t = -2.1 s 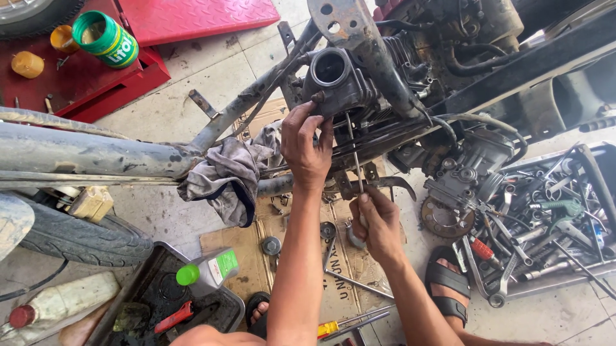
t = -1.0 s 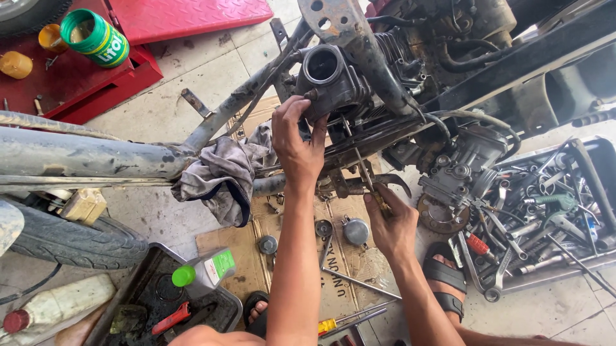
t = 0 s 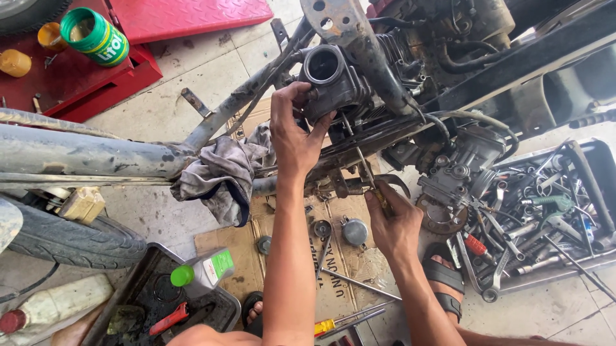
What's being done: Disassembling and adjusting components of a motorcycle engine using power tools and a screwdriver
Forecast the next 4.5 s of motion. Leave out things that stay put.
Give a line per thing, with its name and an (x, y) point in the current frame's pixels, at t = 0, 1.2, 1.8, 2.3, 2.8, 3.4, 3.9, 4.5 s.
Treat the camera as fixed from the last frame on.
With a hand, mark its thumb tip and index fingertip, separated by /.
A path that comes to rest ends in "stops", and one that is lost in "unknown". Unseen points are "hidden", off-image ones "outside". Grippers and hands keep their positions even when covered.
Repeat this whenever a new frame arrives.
long screwdriver with worn yellowish handle: (368, 171) (365, 171) (367, 173) (365, 174) (366, 173) (355, 191) (346, 179) (355, 178)
left hand: (337, 109)/(308, 84) (340, 115)/(331, 80) (338, 113)/(330, 75) (335, 116)/(321, 80) (338, 114)/(325, 80) (326, 111)/(321, 84) (325, 116)/(321, 84) (341, 116)/(321, 88)
right hand: (368, 197)/(374, 183) (368, 198)/(374, 181) (369, 200)/(369, 189) (371, 198)/(368, 188) (371, 199)/(366, 187) (362, 201)/(354, 199) (352, 187)/(341, 180) (360, 192)/(351, 184)

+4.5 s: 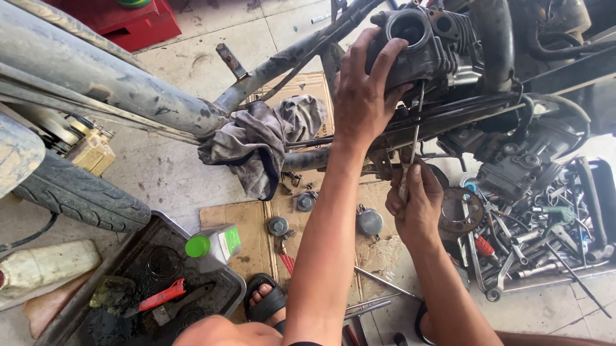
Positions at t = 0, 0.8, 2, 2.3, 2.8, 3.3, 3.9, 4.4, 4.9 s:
long screwdriver with worn yellowish handle: (413, 152) (420, 153) (416, 145) (417, 145) (417, 143) (415, 142) (413, 147) (421, 142) (428, 141)
left hand: (403, 85)/(402, 42) (408, 84)/(417, 35) (403, 81)/(412, 73) (402, 82)/(412, 73) (409, 78)/(415, 76) (411, 89)/(420, 83) (400, 93)/(403, 74) (402, 90)/(404, 80) (408, 90)/(410, 83)
right hand: (418, 167)/(405, 159) (426, 179)/(414, 164) (420, 174)/(413, 164) (420, 173)/(413, 164) (421, 171)/(415, 161) (418, 168)/(416, 159) (417, 171)/(414, 163) (422, 171)/(418, 162) (427, 169)/(427, 158)

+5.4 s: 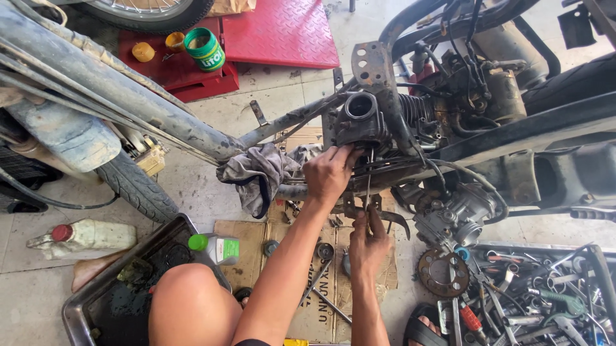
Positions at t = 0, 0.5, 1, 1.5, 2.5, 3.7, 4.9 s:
left hand: (358, 152)/(352, 149) (361, 149)/(359, 145) (351, 148)/(353, 147) (355, 144)/(355, 146) (346, 151)/(353, 151) (361, 145)/(361, 148) (373, 128)/(382, 117)

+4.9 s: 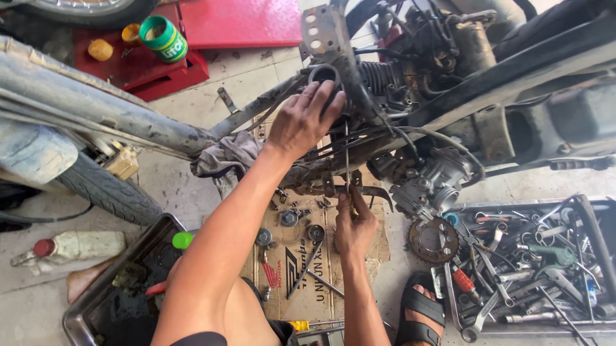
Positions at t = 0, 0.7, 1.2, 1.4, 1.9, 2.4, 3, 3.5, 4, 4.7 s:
long screwdriver with worn yellowish handle: (347, 175) (328, 175) (325, 171) (329, 174) (332, 169) (322, 174) (325, 199) (299, 247) (304, 248) (291, 256)
left hand: (334, 103)/(341, 90) (335, 103)/(345, 89) (335, 112)/(342, 84) (328, 106)/(342, 85) (323, 106)/(339, 86) (321, 99)/(339, 85) (322, 109)/(338, 86) (335, 112)/(343, 84) (311, 114)/(292, 100) (308, 117)/(300, 96)
right hand: (344, 197)/(351, 186) (331, 195)/(338, 185) (333, 196)/(341, 186) (337, 196)/(344, 186) (343, 190)/(348, 182) (335, 194)/(339, 186) (329, 216)/(333, 208) (304, 264)/(310, 258) (308, 266)/(315, 262) (295, 165)/(306, 140)

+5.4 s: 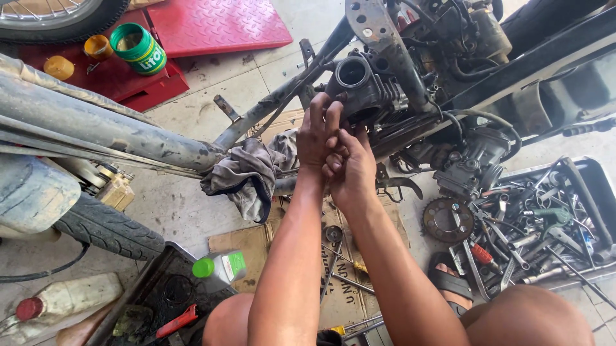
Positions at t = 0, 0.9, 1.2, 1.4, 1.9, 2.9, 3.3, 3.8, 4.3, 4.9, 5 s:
left hand: (343, 119)/(337, 104) (334, 122)/(337, 108) (343, 120)/(338, 108) (348, 118)/(337, 107) (360, 115)/(350, 106) (357, 124)/(350, 120) (351, 120)/(343, 101) (365, 113)/(349, 90) (350, 118)/(341, 98) (355, 110)/(355, 112) (356, 111)/(356, 112)
right hand: (346, 131)/(353, 123) (347, 129)/(351, 126) (353, 122)/(355, 128) (357, 118)/(356, 121) (370, 114)/(381, 112) (369, 121)/(379, 110) (369, 119)/(378, 109) (379, 116)/(370, 120) (356, 129)/(363, 114) (357, 131)/(357, 115) (356, 133)/(356, 118)

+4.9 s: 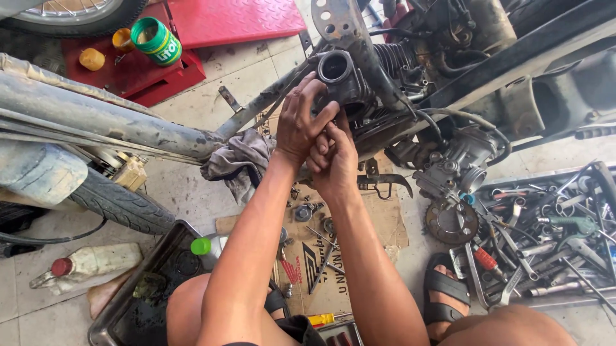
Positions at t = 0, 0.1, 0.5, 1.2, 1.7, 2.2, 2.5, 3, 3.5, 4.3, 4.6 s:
small brownish cam sprocket: hidden hidden hidden hidden hidden hidden hidden hidden (310, 216) (332, 154) (352, 157)
left hand: (335, 100)/(333, 103) (335, 101)/(334, 103) (338, 107)/(323, 84) (338, 101)/(337, 92) (343, 102)/(338, 92) (349, 98)/(346, 90) (349, 100)/(352, 97) (350, 100)/(354, 96) (336, 105)/(351, 96) (341, 105)/(338, 104) (330, 99)/(328, 93)
right hand: (334, 122)/(342, 105) (335, 124)/(341, 108) (330, 126)/(350, 108) (347, 152)/(353, 139) (314, 193)/(306, 190) (346, 193)/(349, 190) (348, 155)/(352, 145) (343, 161)/(347, 143) (322, 216)/(314, 199) (327, 153)/(332, 144) (359, 163)/(368, 154)

